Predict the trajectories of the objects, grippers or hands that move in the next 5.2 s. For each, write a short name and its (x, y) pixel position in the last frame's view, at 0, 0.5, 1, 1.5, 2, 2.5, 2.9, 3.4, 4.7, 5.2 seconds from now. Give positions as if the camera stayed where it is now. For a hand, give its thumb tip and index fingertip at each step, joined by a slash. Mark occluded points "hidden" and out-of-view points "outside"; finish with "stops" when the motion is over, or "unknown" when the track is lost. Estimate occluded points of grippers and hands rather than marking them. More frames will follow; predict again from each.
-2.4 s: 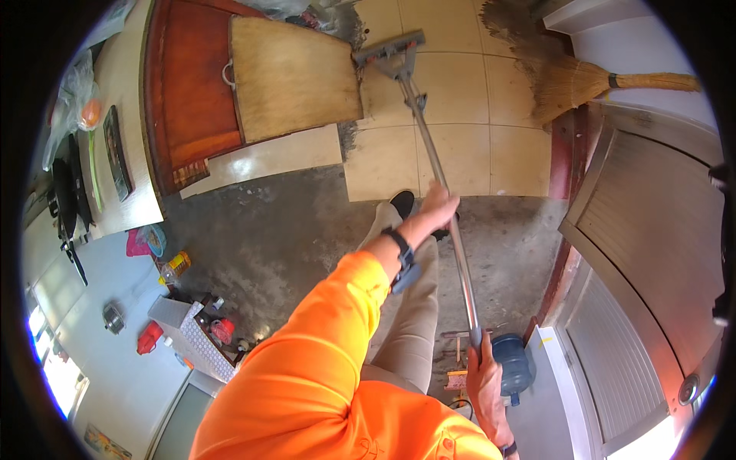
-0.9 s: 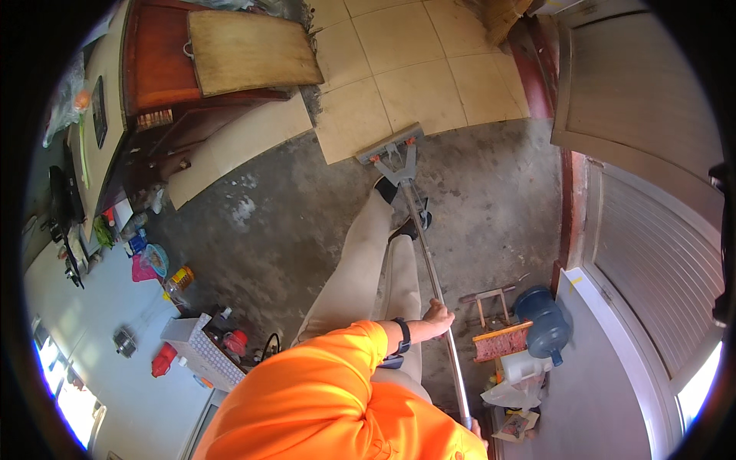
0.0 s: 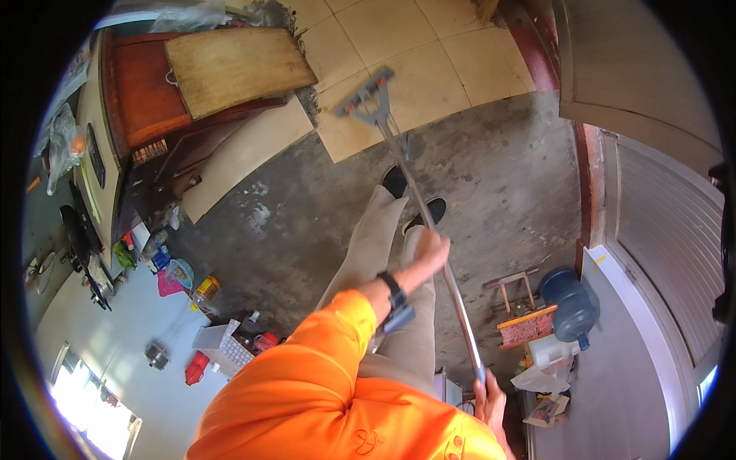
gray sponge mop with metal handle: (419, 198) (452, 224) (462, 179) (503, 130) (525, 150) (437, 204) (429, 76) (439, 55) (473, 189) (395, 211)
left hand: (446, 238)/(432, 236) (471, 288)/(457, 282) (470, 229)/(456, 222) (500, 162)/(486, 158) (515, 182)/(505, 176) (446, 280)/(430, 275) (431, 106)/(424, 112) (443, 95)/(431, 101) (469, 238)/(459, 234) (386, 239)/(379, 225)
right hand: (479, 383)/(482, 374) (481, 418)/(482, 408) (472, 374)/(470, 361) (483, 322)/(474, 316) (495, 336)/(481, 334) (441, 400)/(439, 394) (450, 240)/(441, 233) (453, 214)/(455, 199) (428, 382)/(427, 367) (330, 367)/(336, 352)

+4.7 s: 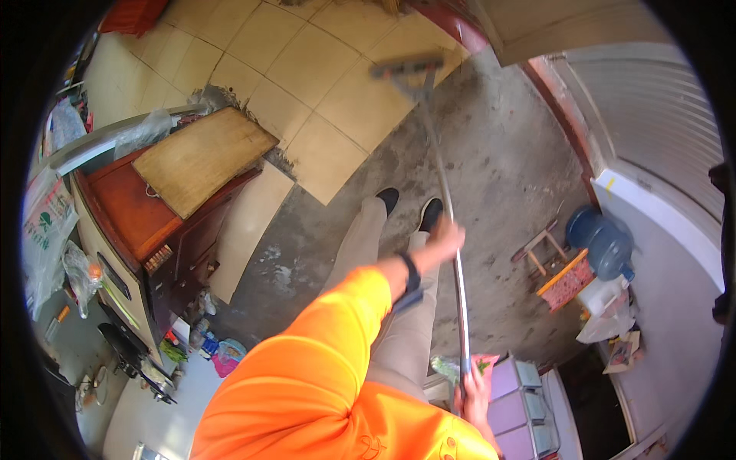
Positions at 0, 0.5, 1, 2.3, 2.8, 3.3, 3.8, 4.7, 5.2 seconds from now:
gray sponge mop with metal handle: (443, 178) (383, 229) (335, 292) (292, 217) (327, 293) (381, 238) (354, 300) (392, 275) (357, 388)
left hand: (461, 225)/(452, 225) (389, 256)/(379, 247) (337, 326)/(331, 316) (308, 226)/(302, 224) (329, 334)/(323, 330) (371, 273)/(365, 245) (330, 358)/(326, 338) (273, 302)/(277, 288) (241, 271)/(241, 259)
right hand: (468, 375)/(466, 361) (377, 390)/(379, 374) (324, 424)/(329, 413) (307, 361)/(314, 348) (313, 425)/(318, 418) (320, 358)/(336, 345) (303, 420)/(314, 411) (345, 334)/(360, 325) (336, 449)/(346, 439)

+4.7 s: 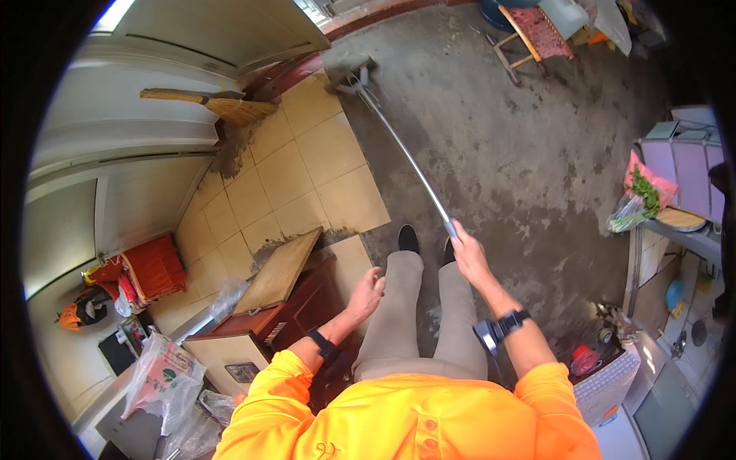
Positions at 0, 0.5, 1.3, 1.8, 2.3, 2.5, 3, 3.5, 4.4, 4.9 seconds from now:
gray sponge mop with metal handle: (405, 152) (496, 244) (530, 308) (538, 276) (557, 252) (566, 209) (526, 134) (474, 100) (430, 58) (493, 132)
left hand: (382, 281)/(380, 272) (339, 284)/(338, 281) (440, 304)/(467, 280) (401, 254)/(402, 233) (388, 241)/(379, 228) (426, 229)/(418, 219) (516, 123)/(501, 132) (497, 93)/(484, 106) (502, 60)/(488, 74) (518, 103)/(520, 116)
right hand: (455, 237)/(455, 217) (577, 354)/(577, 333) (524, 354)/(520, 344) (569, 347)/(573, 327) (599, 318)/(606, 303) (633, 274)/(639, 249) (665, 142)/(649, 115) (646, 41)/(625, 31) (556, 61)/(556, 76) (612, 45)/(613, 47)

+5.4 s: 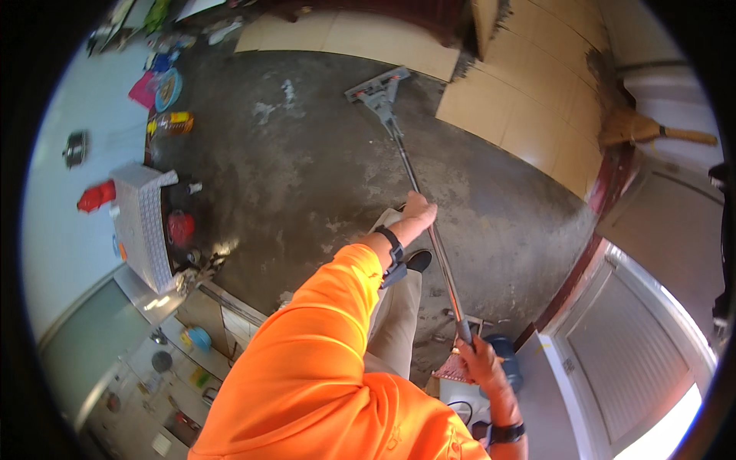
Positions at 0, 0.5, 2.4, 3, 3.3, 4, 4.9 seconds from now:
gray sponge mop with metal handle: (413, 178) (426, 254) (264, 63) (340, 138) (288, 144) (267, 160) (245, 209)
left hand: (430, 203)/(414, 198) (461, 299)/(456, 298) (332, 290)/(335, 290) (340, 295)/(343, 294) (341, 297)/(344, 297) (348, 324)/(352, 323) (333, 327)/(338, 325)
right hand: (461, 342)/(460, 336) (492, 404)/(498, 388) (343, 53)/(345, 52) (470, 168)/(458, 145) (388, 164)/(381, 145) (354, 162)/(342, 144) (306, 195)/(298, 183)

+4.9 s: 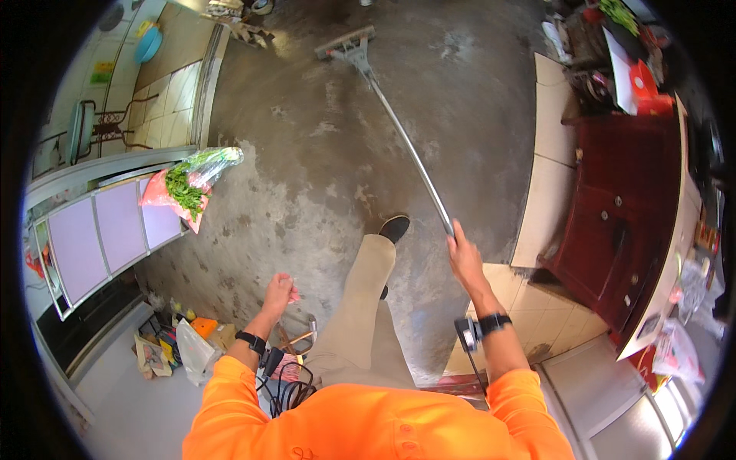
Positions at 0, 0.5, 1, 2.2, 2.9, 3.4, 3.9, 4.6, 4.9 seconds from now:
gray sponge mop with metal handle: (404, 136) (416, 328) (351, 275) (264, 173) (271, 199) (377, 343) (369, 255) (400, 258) (365, 237)
left hand: (290, 279)/(290, 278) (336, 307)/(332, 299) (374, 317)/(374, 318) (300, 226)/(304, 230) (305, 221)/(294, 221) (389, 393)/(382, 387) (377, 265)/(370, 271) (397, 281)/(390, 272) (360, 262)/(353, 257)
right hand: (449, 240)/(456, 222) (421, 445)/(430, 432) (388, 424)/(394, 408) (312, 306)/(320, 279) (315, 318)/(322, 296) outside/(392, 451) (359, 373)/(375, 357) (365, 382)/(380, 368) (332, 362)/(350, 347)

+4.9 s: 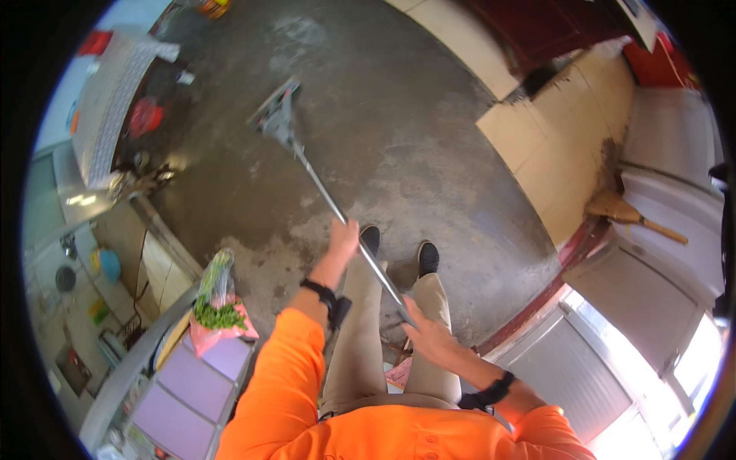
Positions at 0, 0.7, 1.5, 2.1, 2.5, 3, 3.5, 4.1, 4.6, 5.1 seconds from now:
gray sponge mop with metal handle: (324, 193) (441, 259) (373, 350) (397, 345) (404, 349) (373, 332) (342, 374) (342, 343) (325, 372) (329, 362)
left hand: (354, 220)/(348, 222) (442, 292)/(428, 292) (359, 377)/(351, 379) (367, 374)/(369, 349) (377, 381)/(376, 377) (354, 347)/(348, 338) (337, 413)/(332, 412) (340, 361)/(332, 351) (321, 405)/(313, 395) (328, 386)/(324, 389)
right hand: (407, 329)/(411, 298) (426, 406)/(434, 392) (330, 451)/(342, 445) (343, 433)/(351, 425) (337, 437)/(349, 430) (332, 426)/(343, 417) outside (301, 431)/(303, 420) (296, 459)/(297, 452) (307, 444)/(310, 439)

